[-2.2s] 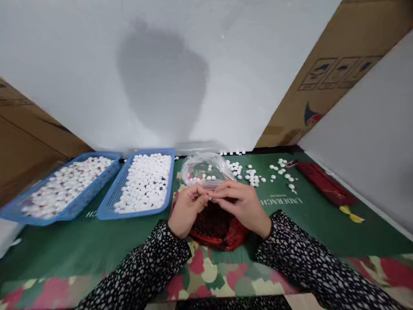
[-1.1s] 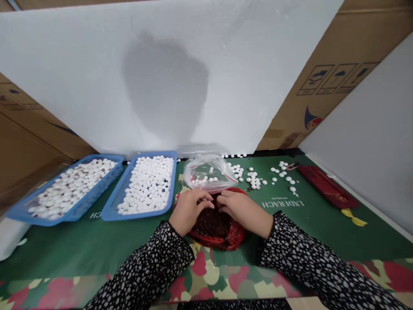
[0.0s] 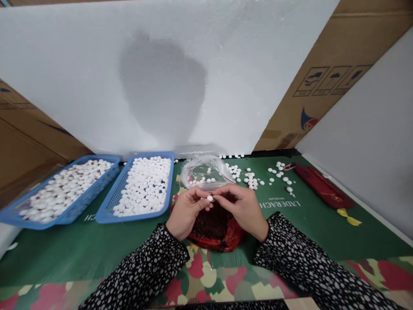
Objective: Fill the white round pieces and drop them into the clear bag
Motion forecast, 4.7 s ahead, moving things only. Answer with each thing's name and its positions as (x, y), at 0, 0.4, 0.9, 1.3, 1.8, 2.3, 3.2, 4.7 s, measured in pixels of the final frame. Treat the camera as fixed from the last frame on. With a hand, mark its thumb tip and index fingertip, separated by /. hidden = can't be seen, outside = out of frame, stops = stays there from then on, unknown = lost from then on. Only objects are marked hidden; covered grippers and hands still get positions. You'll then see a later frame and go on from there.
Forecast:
white round piece: hidden hidden hidden (200, 198) (199, 198) (199, 197) (198, 189) hidden
left hand: (214, 200)/(209, 199) (212, 199)/(207, 197) (211, 199)/(204, 198) (210, 200)/(203, 198) (210, 200)/(202, 198) (210, 200)/(201, 196) (199, 186)/(200, 187) (152, 202)/(150, 192)
right hand: (216, 196)/(214, 196) (215, 197)/(211, 197) (208, 203)/(210, 195) (210, 199)/(209, 196) (209, 201)/(208, 201) (210, 201)/(211, 199) (210, 212)/(210, 217) (241, 168)/(241, 170)

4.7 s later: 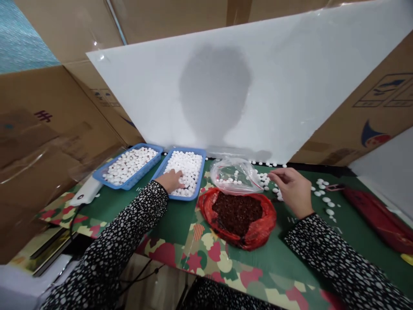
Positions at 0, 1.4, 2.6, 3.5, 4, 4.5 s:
white round piece: hidden hidden hidden (224, 190) (231, 186) (233, 186)
left hand: (183, 186)/(182, 177) (238, 185)/(237, 181) (239, 188)/(235, 189) (231, 178)/(233, 185) (233, 183)/(233, 186) (235, 187)/(234, 186)
right hand: (271, 172)/(271, 174) (252, 185)/(253, 184) (241, 193)/(241, 195) (244, 175)/(237, 171) (234, 209)/(228, 209) (242, 197)/(240, 195)

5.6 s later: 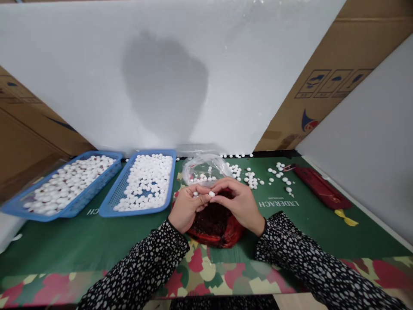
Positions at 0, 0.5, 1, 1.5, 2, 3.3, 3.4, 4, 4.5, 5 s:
white round piece: hidden (198, 200) (193, 187) (201, 195) (208, 191) (209, 192) (208, 193) (212, 196) hidden hidden
white round piece: hidden hidden hidden hidden hidden hidden hidden hidden (199, 206) (213, 197)
left hand: (215, 196)/(208, 196) (207, 186)/(210, 184) (206, 185)/(206, 187) (206, 184)/(206, 184) (210, 189)/(210, 189) (214, 192)/(209, 193) (213, 193)/(208, 193) (216, 196)/(210, 199) (212, 191)/(211, 194) (216, 196)/(212, 198)
right hand: (212, 198)/(213, 193) (213, 173)/(209, 170) (213, 210)/(213, 215) (217, 201)/(213, 201) (219, 196)/(213, 194) (220, 196)/(216, 195) (219, 197)/(215, 193) (216, 199)/(211, 191) (239, 170)/(241, 172) (222, 189)/(221, 189)

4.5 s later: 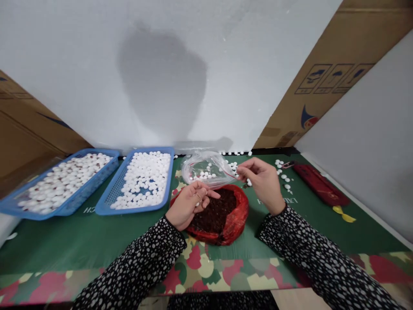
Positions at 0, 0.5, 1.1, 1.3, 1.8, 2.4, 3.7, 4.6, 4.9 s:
white round piece: (197, 204) (210, 195) (208, 193) (210, 194) (210, 194) (205, 189) hidden hidden hidden
white round piece: hidden (195, 196) (193, 195) (194, 195) (194, 196) (191, 195) (193, 192) (202, 189) (210, 193)
left hand: (210, 188)/(209, 192) (214, 194)/(210, 195) (213, 195)/(202, 196) (214, 194)/(206, 195) (213, 193)/(209, 193) (207, 188)/(202, 193) (207, 192)/(203, 190) (210, 190)/(210, 185) (214, 192)/(211, 193)
right hand: (237, 167)/(238, 169) (219, 186)/(219, 187) (214, 192)/(211, 191) (215, 190)/(213, 189) (216, 190)/(214, 191) (213, 194)/(206, 191) (216, 174)/(210, 173) (219, 189)/(216, 188) (219, 188)/(218, 189)

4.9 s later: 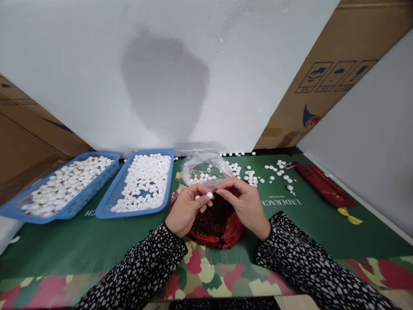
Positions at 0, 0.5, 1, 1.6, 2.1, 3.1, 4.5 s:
white round piece: (197, 197) hidden hidden hidden (203, 190) stops
left hand: (214, 195)/(211, 195) (212, 195)/(206, 196) (210, 193)/(203, 195) (201, 184)/(204, 180) (206, 188)/(206, 189) (209, 190)/(207, 192) (209, 192)/(205, 194)
right hand: (219, 190)/(218, 191) (216, 195)/(211, 195) (211, 198)/(206, 194) (213, 206)/(211, 210) (218, 212)/(215, 214) (218, 191)/(218, 195) (214, 194)/(209, 192)

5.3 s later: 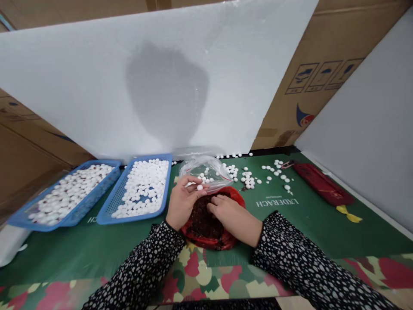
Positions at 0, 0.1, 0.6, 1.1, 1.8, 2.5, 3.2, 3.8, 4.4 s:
white round piece: (200, 187) (200, 187) (201, 185) (210, 195) (204, 194) (205, 193) (205, 193) hidden hidden
left hand: (207, 190)/(200, 184) (208, 190)/(200, 182) (205, 188)/(202, 183) (213, 198)/(208, 196) (209, 195)/(203, 198) (208, 193)/(202, 197) (207, 193)/(201, 198) (147, 196)/(148, 190) (160, 192)/(160, 183)
right hand: (211, 211)/(210, 214) (210, 211)/(209, 215) (213, 195)/(212, 195) (215, 192)/(215, 193) (212, 198)/(205, 198) (211, 196)/(206, 193) (210, 196)/(208, 190) (209, 175)/(204, 171) (222, 193)/(217, 193)

